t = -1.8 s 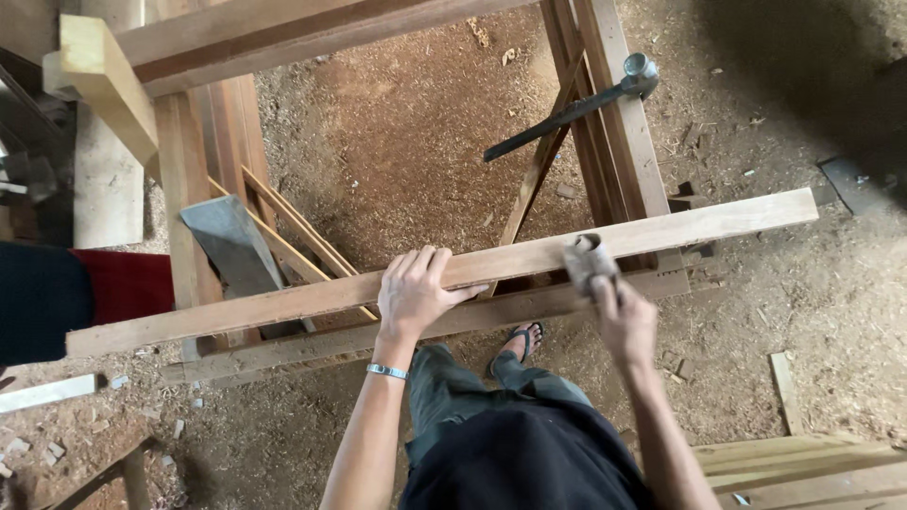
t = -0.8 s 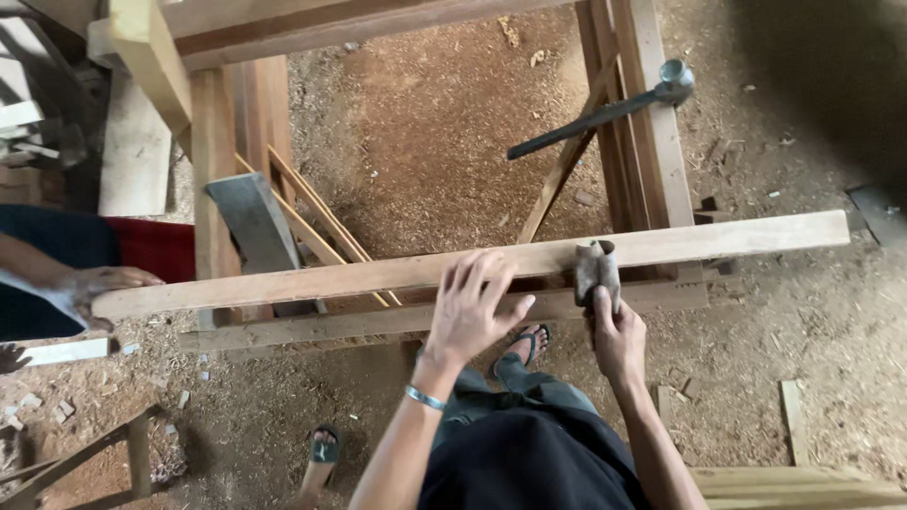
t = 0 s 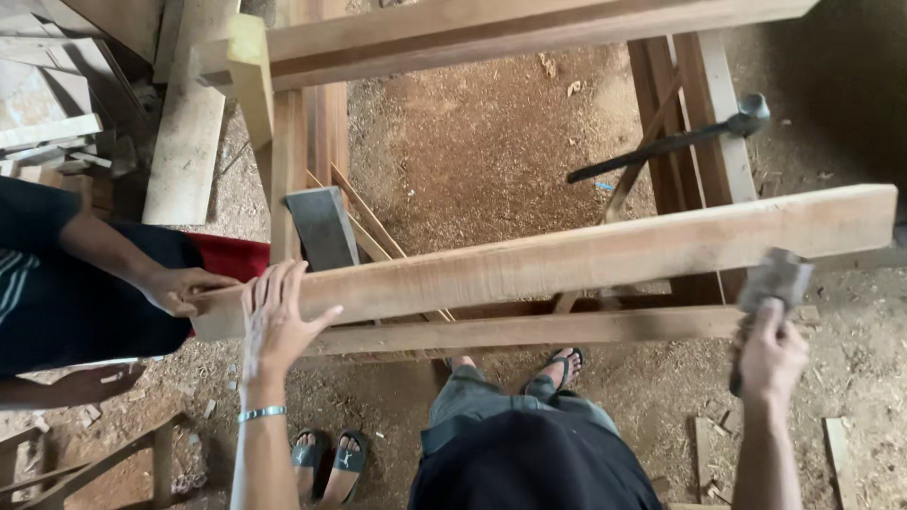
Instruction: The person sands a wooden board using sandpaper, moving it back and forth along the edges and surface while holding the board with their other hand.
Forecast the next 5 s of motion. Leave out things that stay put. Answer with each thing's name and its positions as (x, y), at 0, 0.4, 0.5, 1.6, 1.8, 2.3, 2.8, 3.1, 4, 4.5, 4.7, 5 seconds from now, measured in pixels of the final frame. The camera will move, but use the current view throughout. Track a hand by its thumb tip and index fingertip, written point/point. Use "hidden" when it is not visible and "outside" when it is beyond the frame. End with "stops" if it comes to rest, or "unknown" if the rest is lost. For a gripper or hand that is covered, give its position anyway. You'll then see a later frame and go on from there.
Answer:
long light wooden board: (539, 262) (504, 256) (487, 253) (437, 246) (452, 249) (438, 255) (427, 254) (407, 249) (415, 246) stops
sandpaper-wrapped tool with dark handle: (772, 288) (689, 263) (659, 251) (562, 234) (454, 251) (558, 249) (536, 257) (557, 258) (491, 250) (496, 239) (408, 260) (510, 244)
left hand: (344, 314)/(302, 257) (344, 292)/(316, 251) (341, 283)/(308, 249) (354, 269)/(351, 257) (376, 272)/(373, 272) (375, 296)/(368, 295) (351, 299)/(353, 294) (330, 280)/(303, 248) stops
right hand: (767, 303)/(741, 318) (687, 274)/(661, 294) (656, 265)/(631, 291) (551, 247)/(541, 278) (464, 259)/(462, 292) (557, 259)/(550, 290) (539, 276)/(561, 289) (564, 279)/(589, 283) (493, 261)/(486, 289) (488, 255)/(481, 287) (418, 271)/(416, 296) (498, 257)/(487, 284)

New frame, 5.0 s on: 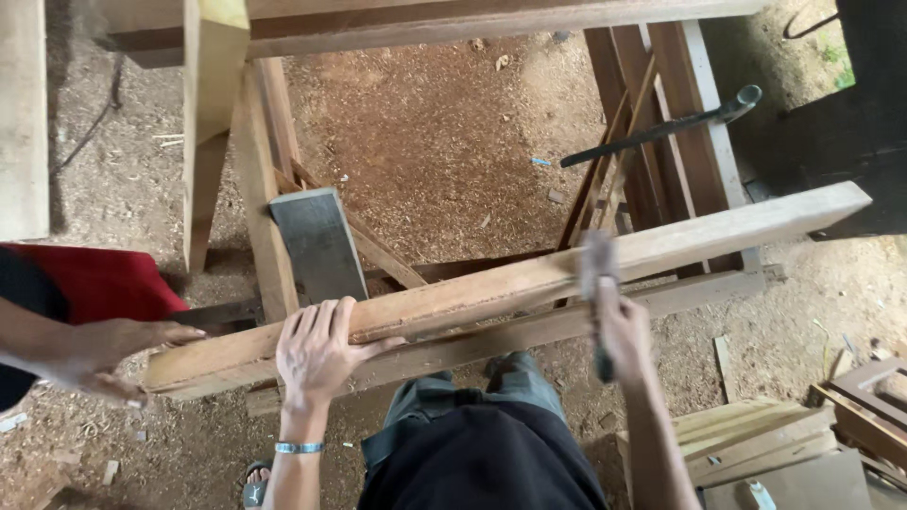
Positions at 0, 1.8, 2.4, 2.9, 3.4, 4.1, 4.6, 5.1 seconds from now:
long light wooden board: (503, 288) (512, 297) (513, 294) (514, 297) (515, 297) (565, 272) (571, 252) (582, 252)
sandpaper-wrapped tool with dark handle: (599, 269) (649, 271) (674, 269) (698, 264) (693, 269) (709, 260) (670, 260) (641, 258)
left hand: (401, 344)/(345, 304) (390, 353)/(353, 325) (392, 351)/(354, 321) (392, 351)/(354, 322) (341, 376)/(285, 330) (401, 327)/(341, 303) (390, 322)/(328, 304) (393, 319)/(330, 301)
right hand: (591, 284)/(573, 311) (637, 296)/(632, 303) (656, 286)/(641, 313) (688, 283)/(670, 300) (691, 290)/(676, 307) (704, 278)/(694, 298) (639, 283)/(626, 307) (626, 274)/(603, 291)

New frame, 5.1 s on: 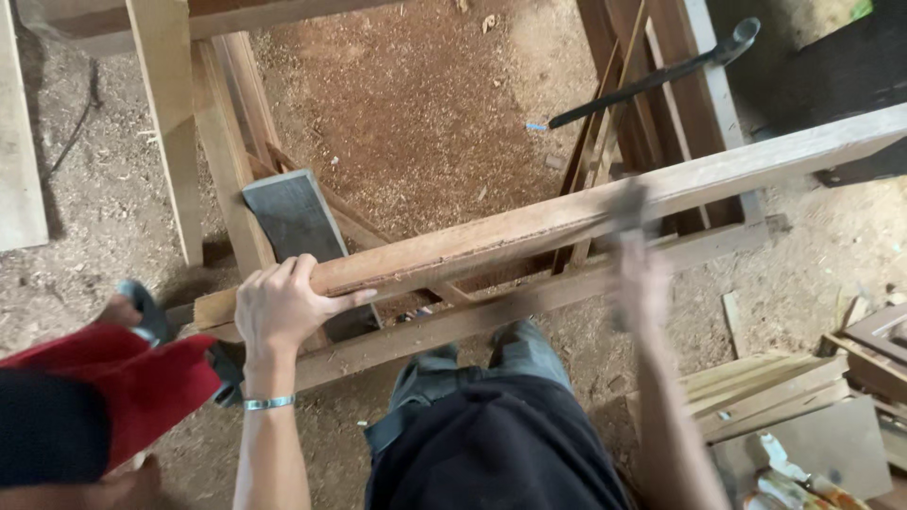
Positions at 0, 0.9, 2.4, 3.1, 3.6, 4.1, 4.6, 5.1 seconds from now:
long light wooden board: (567, 215) (565, 230) (561, 229) (564, 235) (572, 228) (566, 233) (571, 238) (571, 238)
sandpaper-wrapped tool with dark handle: (631, 218) (482, 266) (621, 222) (620, 226) (654, 210) (605, 223) (641, 224) (655, 229)
left hand: (375, 296)/(308, 281) (378, 306)/(319, 295) (375, 311)/(318, 291) (375, 314)/(316, 297) (373, 316)/(317, 297) (366, 316)/(312, 294) (418, 365)/(432, 339) (406, 354)/(392, 318)
right hand: (615, 235)/(593, 255) (527, 273)/(515, 291) (608, 255)/(603, 262) (623, 250)/(610, 266) (638, 233)/(617, 264) (611, 243)/(597, 267) (639, 237)/(620, 265) (653, 249)/(638, 279)

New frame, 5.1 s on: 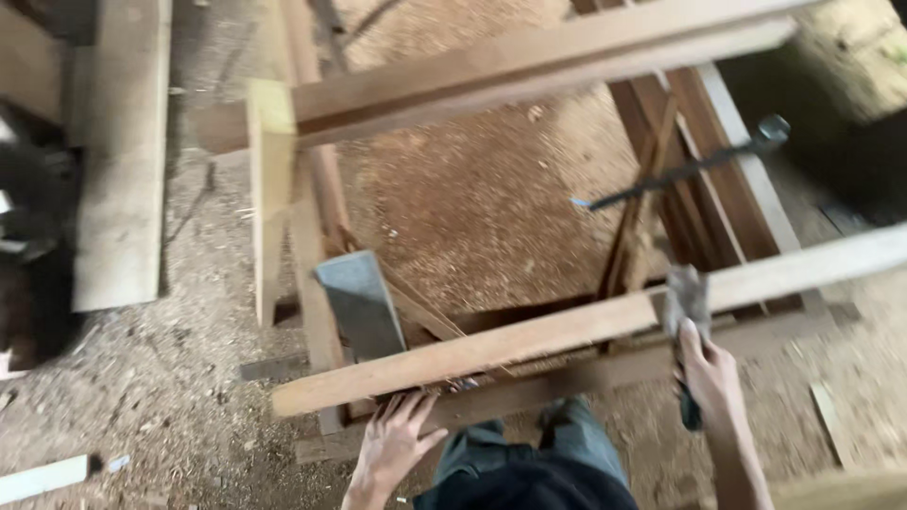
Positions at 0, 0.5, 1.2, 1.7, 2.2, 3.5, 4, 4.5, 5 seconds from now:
long light wooden board: (609, 319) (609, 319) (609, 319) (609, 319) (599, 308) (580, 312) (588, 308) (582, 313) (582, 316)
sandpaper-wrapped tool with dark handle: (687, 306) (685, 302) (689, 305) (671, 289) (648, 304) (630, 312) (555, 331) (549, 337) (622, 315)
left hand: (441, 431)/(428, 393) (435, 439)/(421, 398) (430, 439)/(422, 403) (410, 430)/(415, 408) (381, 401)/(340, 367) (380, 397)/(336, 376) (381, 393)/(337, 367) (383, 400)/(336, 375) (384, 401)/(340, 378)
right hand: (688, 326)/(676, 357) (686, 322)/(672, 351) (686, 323)/(677, 353) (683, 313)/(671, 338) (652, 332)/(654, 363) (628, 349)/(622, 333) (574, 360)/(561, 353) (568, 350)/(555, 369) (617, 346)/(603, 326)

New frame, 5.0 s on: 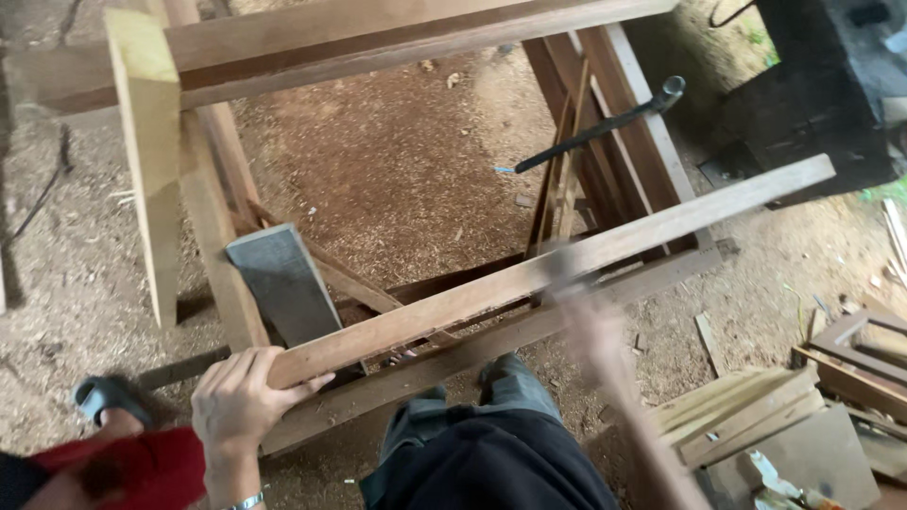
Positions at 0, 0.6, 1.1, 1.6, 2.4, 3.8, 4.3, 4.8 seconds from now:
long light wooden board: (527, 278) (528, 279) (528, 275) (541, 282) (521, 297) (533, 277) (529, 273) (537, 276)
sandpaper-wrapped tool with dark handle: (564, 275) (546, 278) (643, 255) (611, 267) (586, 276) (633, 247) (585, 262) (520, 302)
left hand: (328, 383)/(275, 364) (328, 382)/(274, 360) (326, 388)/(273, 364) (341, 386)/(289, 364) (354, 380)/(303, 358) (329, 386)/(270, 364) stops
right hand: (560, 305)/(547, 287) (551, 304)/(545, 331) (643, 269)/(640, 297) (625, 300)/(613, 300) (582, 291)/(581, 299) (639, 265)/(631, 292) (593, 286)/(592, 314) (547, 315)/(542, 326)

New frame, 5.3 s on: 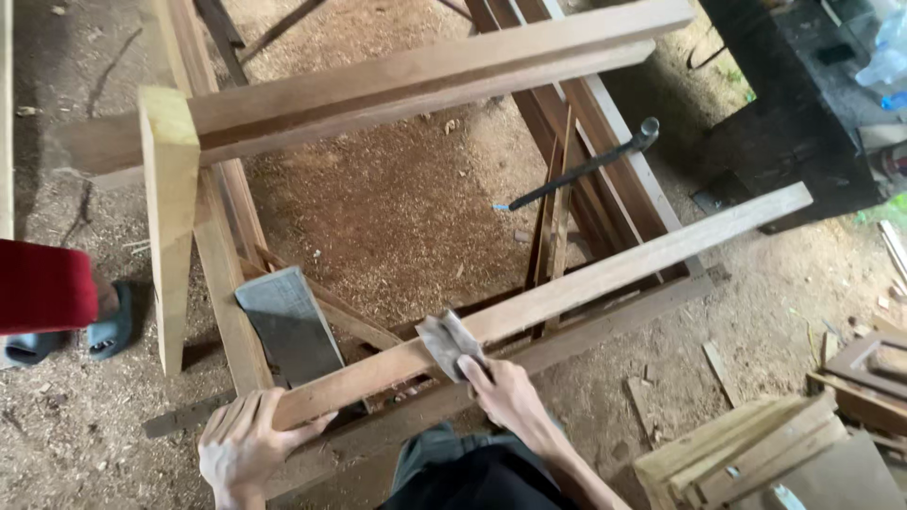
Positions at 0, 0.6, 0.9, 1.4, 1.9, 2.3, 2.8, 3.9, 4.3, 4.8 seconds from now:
long light wooden board: (517, 313) (520, 312) (525, 309) (524, 307) (533, 305) (532, 317) (564, 285) (580, 300) (538, 298) (524, 298)
sandpaper-wrapped tool with dark handle: (453, 347) (446, 350) (642, 286) (524, 321) (590, 298) (598, 308) (557, 300) (557, 321) (632, 291) (587, 290)
left hand: (331, 419)/(276, 400) (328, 417)/(274, 402) (330, 420)/(276, 403) (328, 419)/(274, 399) (336, 420)/(283, 402) (335, 426)/(283, 401) (332, 413)/(278, 390) (387, 428)/(337, 357) (280, 426)/(240, 391) (284, 425)/(240, 397)
right hand: (492, 358)/(486, 368) (482, 362)/(483, 379) (640, 305)/(636, 327) (546, 337)/(549, 359) (594, 328)/(597, 301) (598, 360)/(599, 306) (598, 346)/(562, 298) (569, 366)/(555, 306) (626, 325)/(622, 282) (589, 336)/(591, 286)

